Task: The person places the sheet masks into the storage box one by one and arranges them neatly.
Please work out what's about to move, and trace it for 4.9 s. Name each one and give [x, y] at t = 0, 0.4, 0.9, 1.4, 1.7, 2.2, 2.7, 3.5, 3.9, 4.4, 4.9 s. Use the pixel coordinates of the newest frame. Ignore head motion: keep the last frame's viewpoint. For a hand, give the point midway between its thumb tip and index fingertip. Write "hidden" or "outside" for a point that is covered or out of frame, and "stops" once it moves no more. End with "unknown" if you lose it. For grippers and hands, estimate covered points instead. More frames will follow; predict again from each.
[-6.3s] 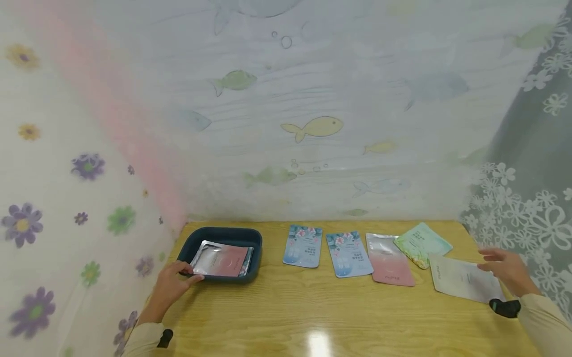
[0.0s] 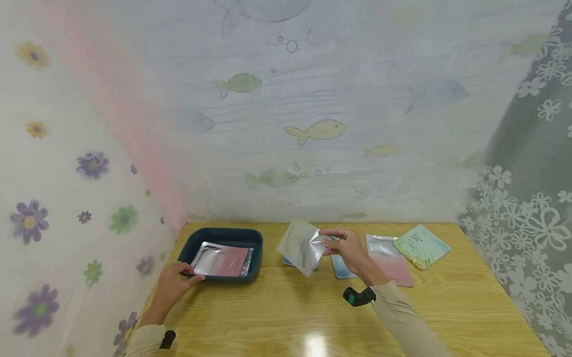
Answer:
cream and silver sheet mask packet: [303, 246] [289, 243] [268, 241] [237, 244] [223, 247] [220, 253] [221, 260] stops
right hand: [318, 236] [305, 232] [283, 228] [250, 229] [235, 234] [235, 242] [238, 250] [243, 244] [255, 242] [271, 240] [290, 244]

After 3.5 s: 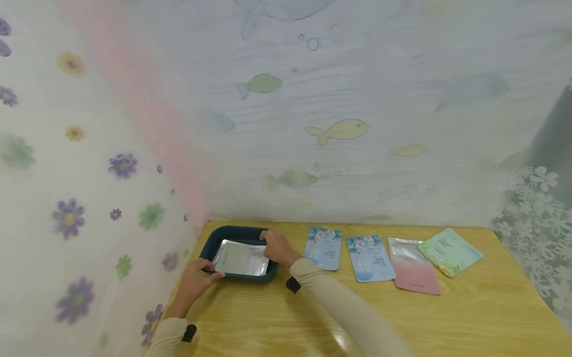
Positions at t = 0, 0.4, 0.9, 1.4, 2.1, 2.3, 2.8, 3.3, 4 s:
right hand: [262, 243] [273, 242] [289, 240] [308, 245] [329, 259] [332, 262] [333, 262] [335, 261] [340, 262]

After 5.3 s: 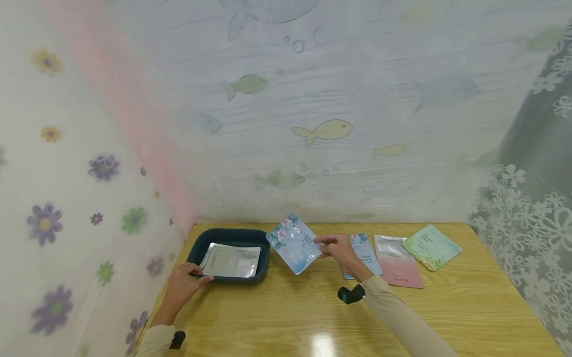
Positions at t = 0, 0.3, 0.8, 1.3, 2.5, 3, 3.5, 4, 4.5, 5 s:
blue floral sheet mask packet: [294, 243] [280, 240] [255, 238] [236, 240] [231, 261] stops
right hand: [314, 243] [301, 239] [277, 234] [258, 234] [245, 245] [264, 236] [297, 231] [324, 231] [348, 242] [367, 258]

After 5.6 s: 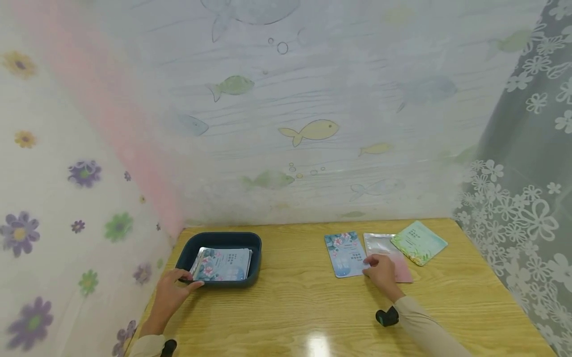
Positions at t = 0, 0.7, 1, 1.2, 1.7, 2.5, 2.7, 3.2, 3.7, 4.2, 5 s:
blue floral sheet mask packet: [347, 254] [346, 254] [344, 252] [344, 250] [334, 244] [303, 236] [293, 236] [265, 238] [247, 240] [230, 242] [220, 258]
right hand: [362, 267] [363, 262] [362, 258] [361, 254] [352, 247] [324, 239] [314, 237] [288, 236] [270, 235] [253, 235] [237, 247]

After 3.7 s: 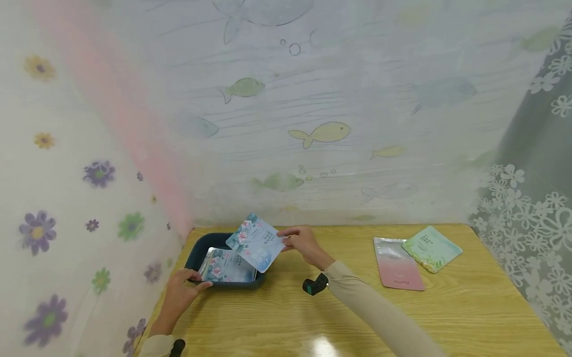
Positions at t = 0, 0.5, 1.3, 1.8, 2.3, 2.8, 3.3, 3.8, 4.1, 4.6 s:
blue floral sheet mask packet: [256, 242] [240, 244] [229, 259] [229, 263] stops
right hand: [278, 237] [261, 236] [245, 248] [245, 250] [253, 245] [277, 241] [309, 241] [345, 243] [364, 245] [385, 249]

